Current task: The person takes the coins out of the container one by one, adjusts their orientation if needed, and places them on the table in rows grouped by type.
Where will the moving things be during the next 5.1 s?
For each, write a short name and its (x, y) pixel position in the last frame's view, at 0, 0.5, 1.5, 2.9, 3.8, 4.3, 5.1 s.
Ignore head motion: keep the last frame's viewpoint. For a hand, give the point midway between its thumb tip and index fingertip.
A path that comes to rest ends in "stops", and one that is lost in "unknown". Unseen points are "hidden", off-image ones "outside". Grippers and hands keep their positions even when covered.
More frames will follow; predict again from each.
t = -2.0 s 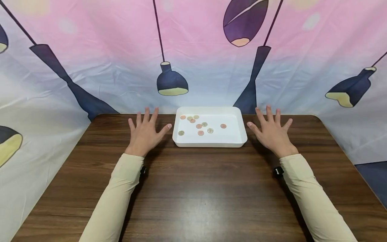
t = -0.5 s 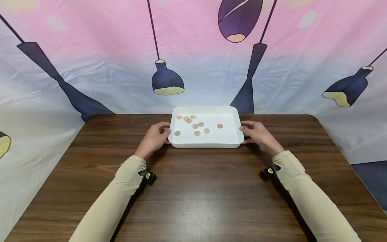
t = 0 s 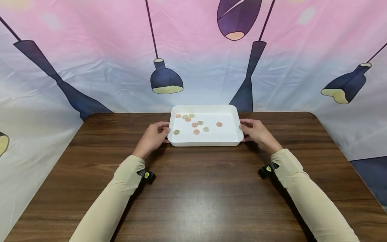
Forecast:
gold coin: (177, 132) (177, 132) hidden (194, 131) (195, 131) (196, 132) (194, 129)
left hand: (165, 126) (167, 118) (182, 134) (187, 130) (189, 132) (191, 131) (187, 129)

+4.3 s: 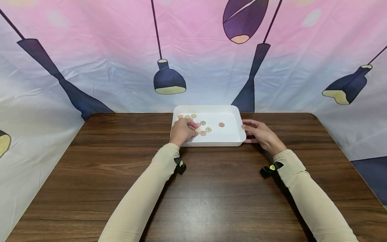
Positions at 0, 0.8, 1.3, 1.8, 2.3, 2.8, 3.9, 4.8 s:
gold coin: (198, 132) (197, 129) (191, 136) (190, 139) (189, 149) (185, 154) (179, 154) (181, 155)
left hand: (193, 131) (189, 129) (184, 135) (183, 140) (182, 150) (179, 155) (172, 154) (171, 150)

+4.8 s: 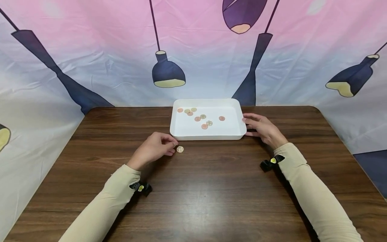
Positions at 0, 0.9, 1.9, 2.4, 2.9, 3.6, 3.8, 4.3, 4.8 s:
left hand: (171, 145) (194, 124) (200, 128) (200, 128) stops

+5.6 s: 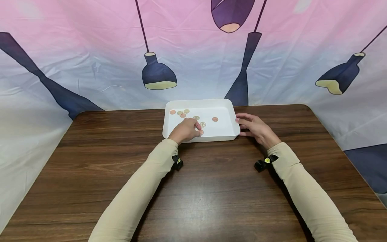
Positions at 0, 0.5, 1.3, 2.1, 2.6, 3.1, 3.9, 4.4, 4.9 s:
copper coin: (201, 132) (200, 131) (198, 130) (198, 128) (194, 122) (191, 140) (174, 157) (172, 167) (172, 173)
left hand: (195, 133) (194, 133) (195, 131) (194, 127) (190, 123) (187, 142) (171, 157) (167, 168) (167, 174)

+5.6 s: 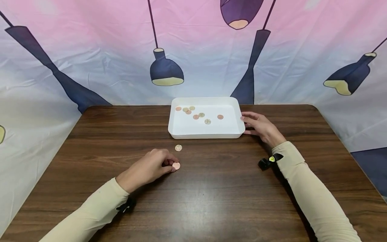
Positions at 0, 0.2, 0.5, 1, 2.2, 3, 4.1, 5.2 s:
left hand: (172, 167) (173, 167) (173, 166) (175, 157) (201, 122) (203, 122) (203, 125) (203, 125)

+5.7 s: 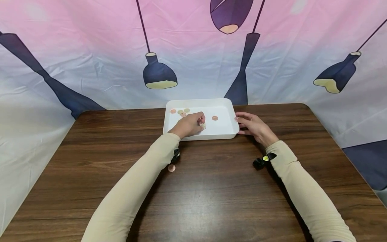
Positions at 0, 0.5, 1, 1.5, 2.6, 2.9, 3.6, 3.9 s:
gold coin: (203, 126) (202, 126) (202, 127) (201, 127) (190, 135) (188, 139) (188, 150) (186, 149)
left hand: (198, 126) (198, 127) (197, 127) (196, 126) (186, 135) (185, 141) (185, 151) (183, 151)

